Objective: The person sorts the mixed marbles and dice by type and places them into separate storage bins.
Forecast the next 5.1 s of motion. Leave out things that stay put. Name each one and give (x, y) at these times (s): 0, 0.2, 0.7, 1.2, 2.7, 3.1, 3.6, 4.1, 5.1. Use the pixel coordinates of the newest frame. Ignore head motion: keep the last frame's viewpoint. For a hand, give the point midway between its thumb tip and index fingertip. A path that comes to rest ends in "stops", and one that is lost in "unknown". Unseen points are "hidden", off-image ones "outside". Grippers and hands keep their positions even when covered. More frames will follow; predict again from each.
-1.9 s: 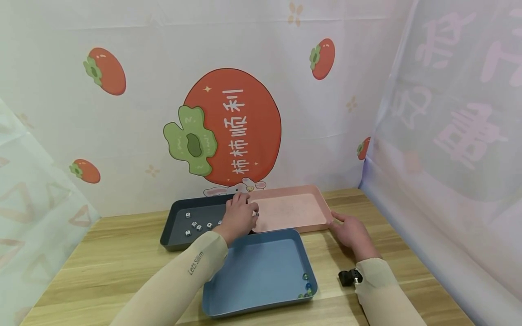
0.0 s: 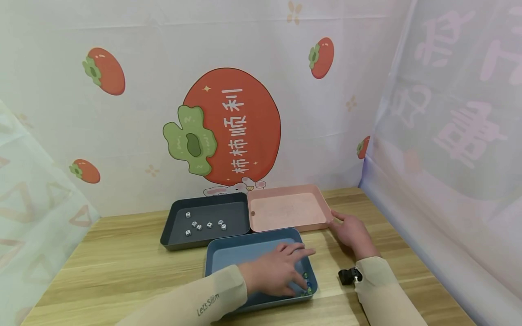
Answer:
yellow-green glass marble: (301, 294) (301, 293) (301, 292) (303, 292) (300, 287) (283, 250) (258, 216) hidden hidden
left hand: (303, 297) (304, 299) (306, 300) (306, 299) (302, 293) (284, 256) (260, 219) (256, 213) (262, 211)

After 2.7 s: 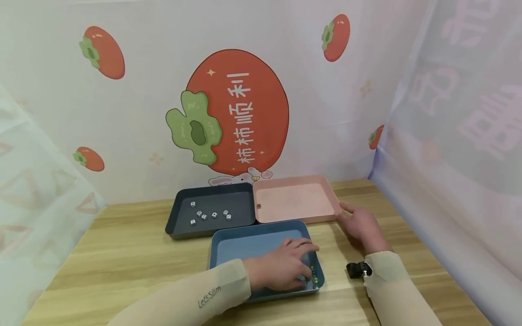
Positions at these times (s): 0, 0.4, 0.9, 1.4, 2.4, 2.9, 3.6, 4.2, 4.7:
yellow-green glass marble: (307, 280) (290, 243) (264, 208) hidden hidden (259, 209) stops
green glass marble: (311, 268) (311, 268) (311, 268) (311, 268) (311, 268) (311, 268) (307, 264) (303, 260) (291, 255)
left hand: (308, 286) (290, 248) (266, 210) (261, 204) (268, 202) (297, 243) (312, 275) (306, 266) (294, 263)

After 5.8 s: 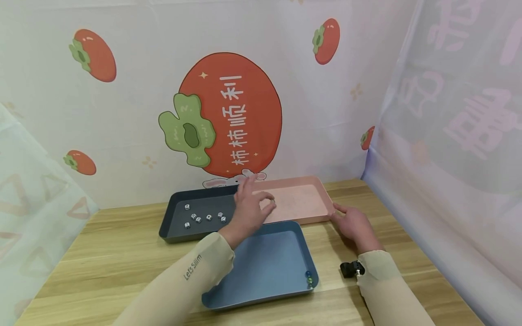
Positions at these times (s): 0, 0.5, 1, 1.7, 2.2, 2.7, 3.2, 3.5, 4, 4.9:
green glass marble: (273, 202) (258, 194) (256, 196) (256, 207) stops
blue glass marble: (308, 273) (308, 273) (308, 273) (308, 273) (308, 273) (308, 273) (308, 273) (306, 274) (303, 273) (286, 226)
left hand: (275, 204) (259, 192) (256, 195) (256, 192) (270, 204) (298, 266) (308, 281) (308, 282) (306, 280) (287, 229)

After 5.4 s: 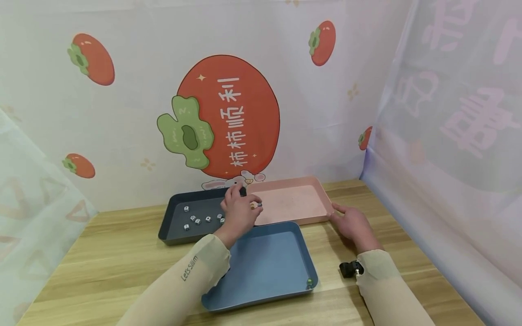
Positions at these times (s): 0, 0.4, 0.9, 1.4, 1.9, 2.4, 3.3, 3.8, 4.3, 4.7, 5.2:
green glass marble: (310, 282) (310, 282) (310, 282) (310, 282) (310, 282) (310, 282) (306, 276) (303, 274) (301, 242) (281, 214) (261, 205)
left hand: (262, 206) (255, 205) (254, 207) (263, 210) (286, 236) (305, 290) (308, 285) (306, 279) (303, 246) (283, 216) (262, 207)

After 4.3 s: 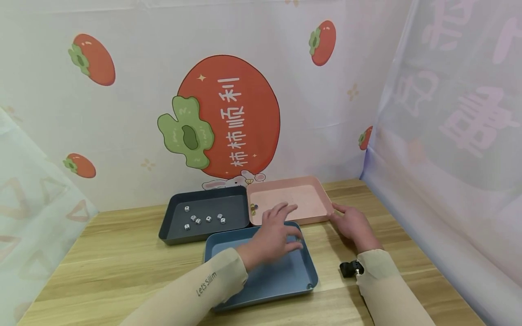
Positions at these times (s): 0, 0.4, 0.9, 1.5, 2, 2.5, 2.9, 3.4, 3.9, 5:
green glass marble: (301, 242) (281, 214) (261, 205) (256, 209) (258, 222) (258, 222) hidden hidden hidden hidden
left hand: (303, 246) (283, 216) (262, 207) (256, 211) (254, 211) (258, 213) (276, 225) (303, 269) (307, 288) (311, 286)

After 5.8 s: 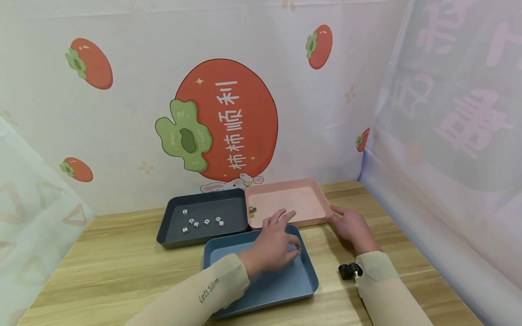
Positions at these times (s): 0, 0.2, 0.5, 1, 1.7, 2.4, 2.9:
clear glass marble: (299, 249) (293, 238) (278, 221) (263, 208) (268, 220) (268, 220) hidden
left hand: (301, 252) (295, 241) (279, 224) (265, 211) (255, 198) (226, 208) (205, 227)

